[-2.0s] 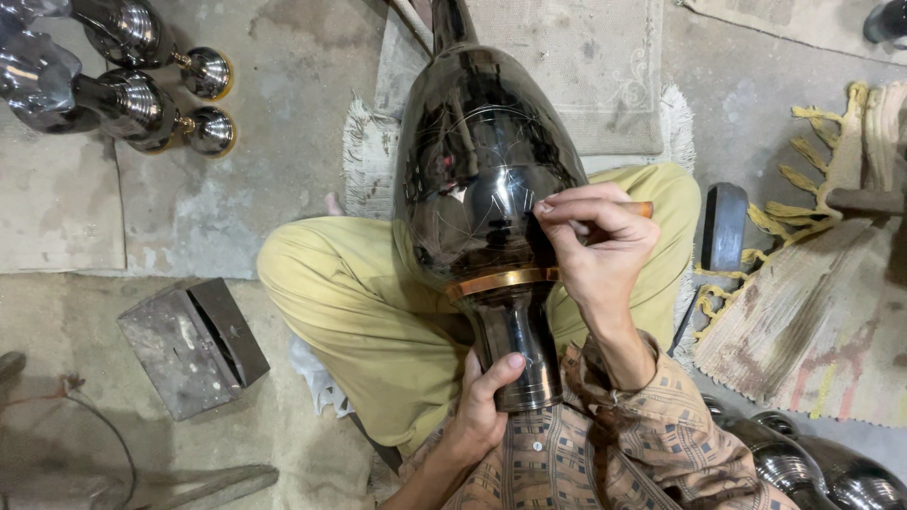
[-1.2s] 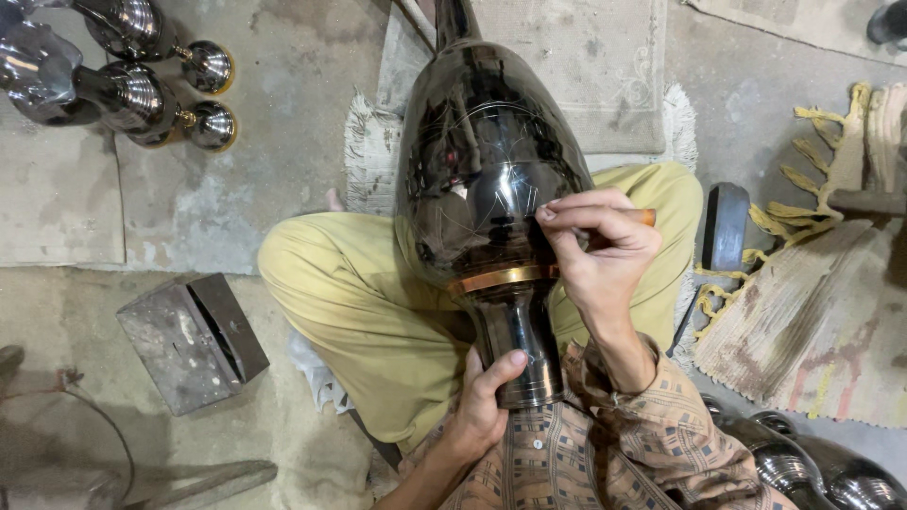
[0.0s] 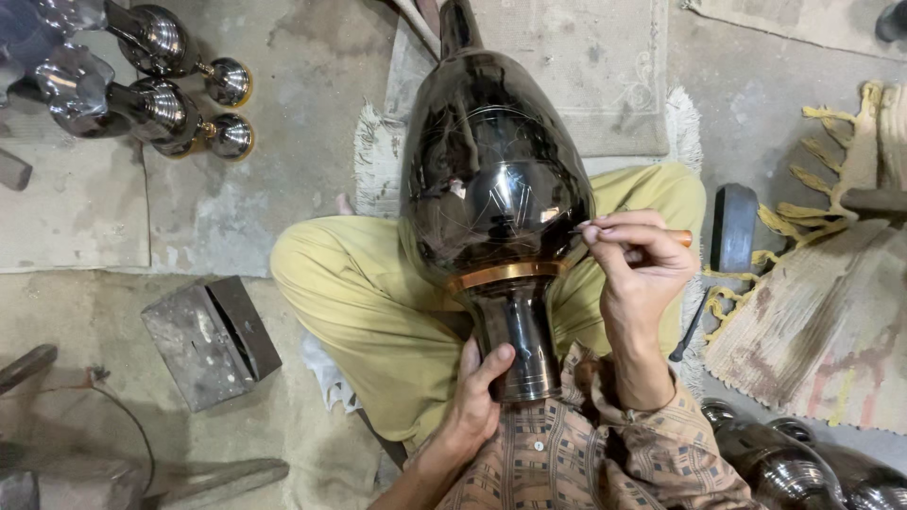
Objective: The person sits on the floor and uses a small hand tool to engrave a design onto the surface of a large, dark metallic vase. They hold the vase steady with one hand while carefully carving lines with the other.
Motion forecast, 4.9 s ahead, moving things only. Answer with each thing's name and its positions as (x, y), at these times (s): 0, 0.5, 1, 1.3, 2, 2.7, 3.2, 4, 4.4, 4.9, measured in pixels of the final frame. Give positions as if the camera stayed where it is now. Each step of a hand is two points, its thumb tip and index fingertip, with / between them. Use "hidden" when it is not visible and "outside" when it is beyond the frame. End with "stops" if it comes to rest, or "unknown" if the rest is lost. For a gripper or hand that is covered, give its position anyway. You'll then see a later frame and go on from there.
orange-handled engraving tool: (652, 235) (667, 243) (585, 178) (554, 155) (554, 158) (556, 162) (560, 169) (573, 185) (577, 196) (588, 210)
left hand: (511, 352)/(518, 323) (490, 361)/(546, 332) (495, 355)/(523, 326) (508, 363)/(520, 331) (511, 363)/(518, 321) stops
right hand: (592, 232)/(601, 234) (609, 240)/(622, 239) (527, 195)/(529, 185) (504, 182)/(498, 174) (505, 183)/(498, 173) (509, 184)/(500, 176) (513, 196)/(503, 188) (525, 213)/(516, 211) (533, 222)/(523, 223) (537, 230)/(532, 236)

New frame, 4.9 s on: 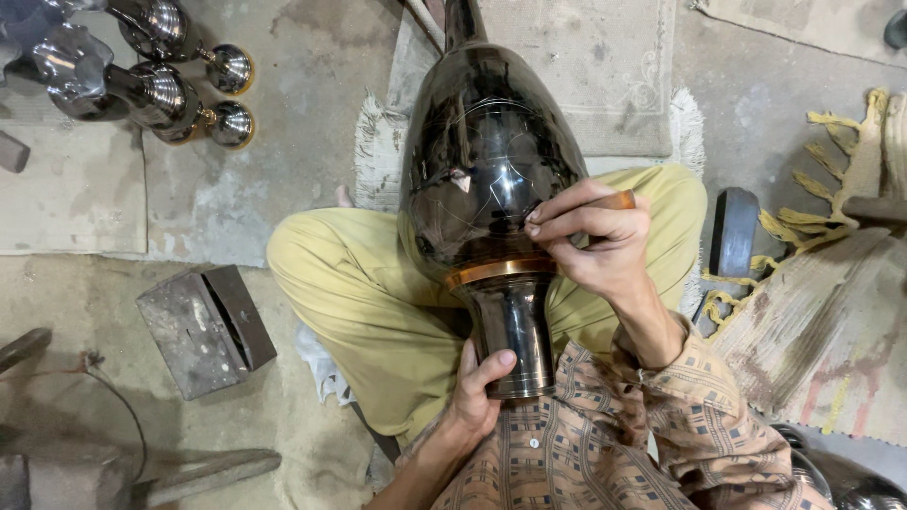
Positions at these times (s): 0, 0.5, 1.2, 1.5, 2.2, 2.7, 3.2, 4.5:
orange-handled engraving tool: (595, 208) (619, 177) (620, 182) (620, 187) (615, 205) (608, 225) (603, 239) (571, 146)
right hand: (542, 228)/(538, 233) (553, 178)/(560, 174) (555, 184)/(556, 183) (557, 190)/(558, 189) (550, 204)/(553, 205) (541, 220)/(547, 223) (542, 236)/(543, 237) (519, 179)/(512, 173)

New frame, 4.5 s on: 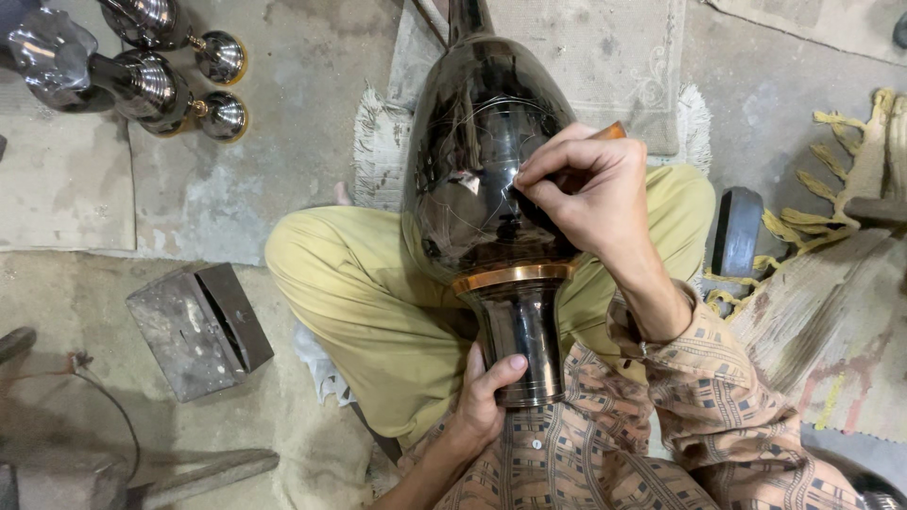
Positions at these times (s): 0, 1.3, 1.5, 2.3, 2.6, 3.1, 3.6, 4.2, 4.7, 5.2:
orange-handled engraving tool: (585, 147) (605, 180) (609, 185) (628, 183) (631, 173) (637, 174) (632, 178) (628, 193) (629, 202) (627, 209)
left hand: (519, 360)/(525, 328) (516, 360)/(521, 324) (516, 360)/(523, 327) (517, 359)/(525, 324) (518, 361)/(526, 326) (474, 316)/(407, 256) (485, 193)/(486, 146) stops
right hand: (529, 180)/(522, 174) (541, 208)/(545, 208) (547, 213)/(548, 215) (559, 191)/(563, 190) (563, 182)/(568, 174) (566, 176)/(574, 172) (563, 180)/(567, 175) (558, 193)/(561, 192) (560, 202)/(564, 201) (557, 206)/(563, 208)

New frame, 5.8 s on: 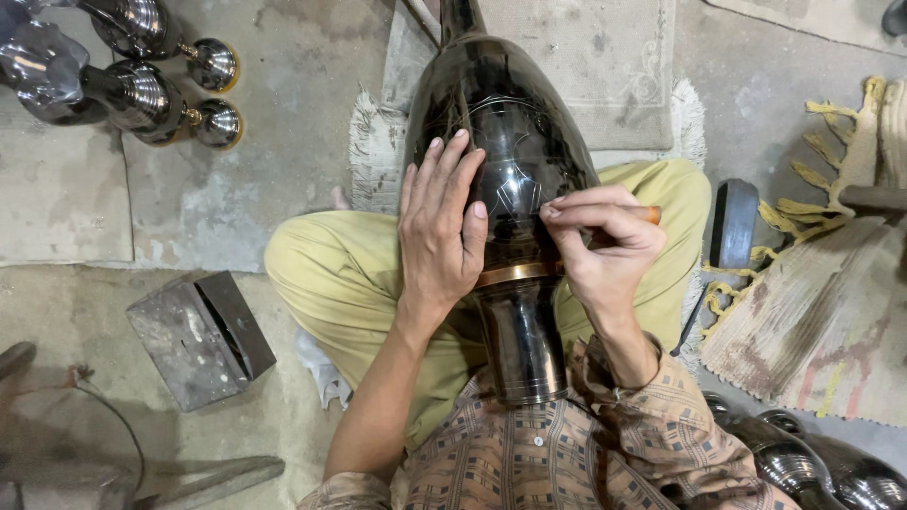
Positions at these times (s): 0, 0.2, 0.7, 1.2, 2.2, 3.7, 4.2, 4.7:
orange-handled engraving tool: (621, 214) (617, 217) (616, 222) (636, 192) (625, 178) hidden hidden hidden
left hand: (475, 203)/(476, 150) (475, 201)/(476, 150) (474, 202)/(475, 149) (468, 208)/(456, 151) (391, 203)/(386, 153) (437, 319)/(429, 294) (446, 297)/(425, 257) (426, 260)/(399, 211)
right hand: (550, 213)/(554, 216) (548, 217)/(552, 220) (546, 224)/(552, 227) (586, 208)/(599, 184) (604, 176)/(588, 169) (658, 329)/(680, 307) (658, 320)/(676, 306) (657, 319)/(672, 306)

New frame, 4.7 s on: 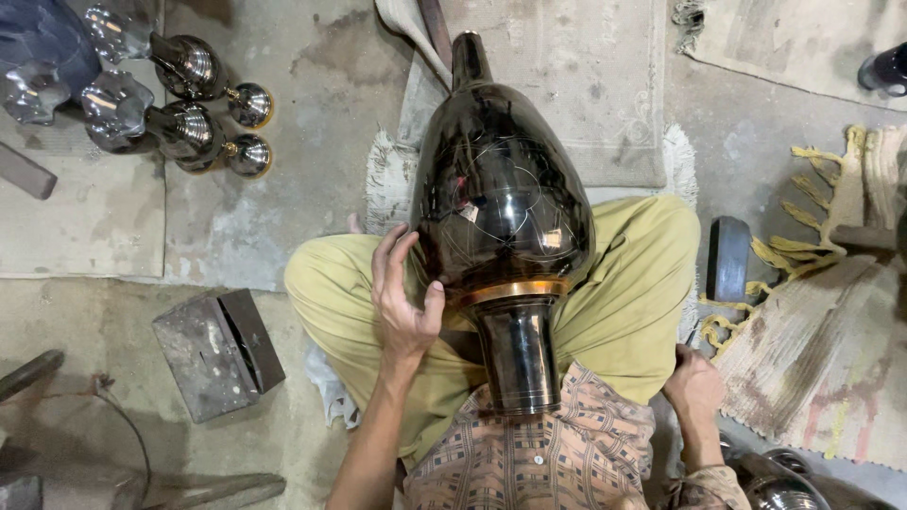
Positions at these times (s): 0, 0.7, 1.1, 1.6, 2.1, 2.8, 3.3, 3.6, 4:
large dark metallic vase: (502, 210) (504, 214) (505, 218) (469, 231) (401, 257) (338, 258) (340, 261) (336, 262) (331, 264)
orange-handled engraving tool: hidden hidden (730, 297) (614, 248) (497, 199) (423, 182) (407, 192) (404, 197) (407, 201)
left hand: (435, 281)/(412, 236) (459, 324)/(461, 299) (494, 373)/(478, 341) (475, 432)/(471, 359) (329, 440)/(328, 355) (286, 389)/(217, 356) (286, 398)/(227, 364) (284, 399)/(221, 372) (279, 403)/(218, 376)
right hand: (657, 353)/(672, 342) (662, 346)/(676, 338) (715, 309)/(703, 301) (582, 259)/(569, 256) (459, 229)/(448, 188) (380, 223)/(364, 210) (364, 226)/(353, 233) (363, 230)/(346, 234) (374, 234)/(350, 242)

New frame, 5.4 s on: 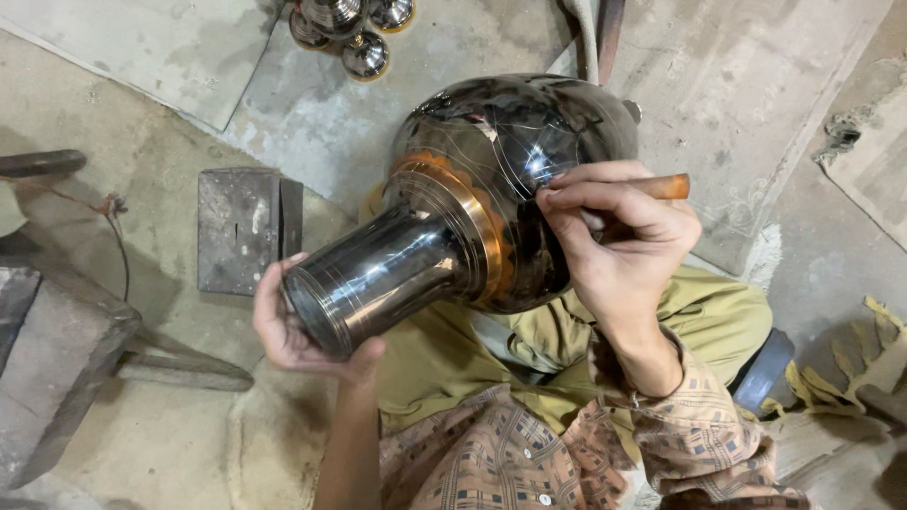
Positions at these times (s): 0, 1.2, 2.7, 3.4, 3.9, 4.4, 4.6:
large dark metallic vase: (478, 208) (447, 216) (437, 219) stops
orange-handled engraving tool: (633, 188) (620, 186) (611, 204) (612, 197) (618, 205) stops
left hand: (385, 338)/(261, 257) (327, 339)/(240, 261) (317, 338)/(237, 262) (321, 334)/(243, 258) (317, 334)/(242, 257) stops
right hand: (550, 195)/(557, 195) (532, 195)/(537, 198) (541, 233)/(534, 238) (540, 226)/(535, 228) (549, 236)/(543, 238) (551, 245)/(549, 249) (552, 249)/(548, 252)

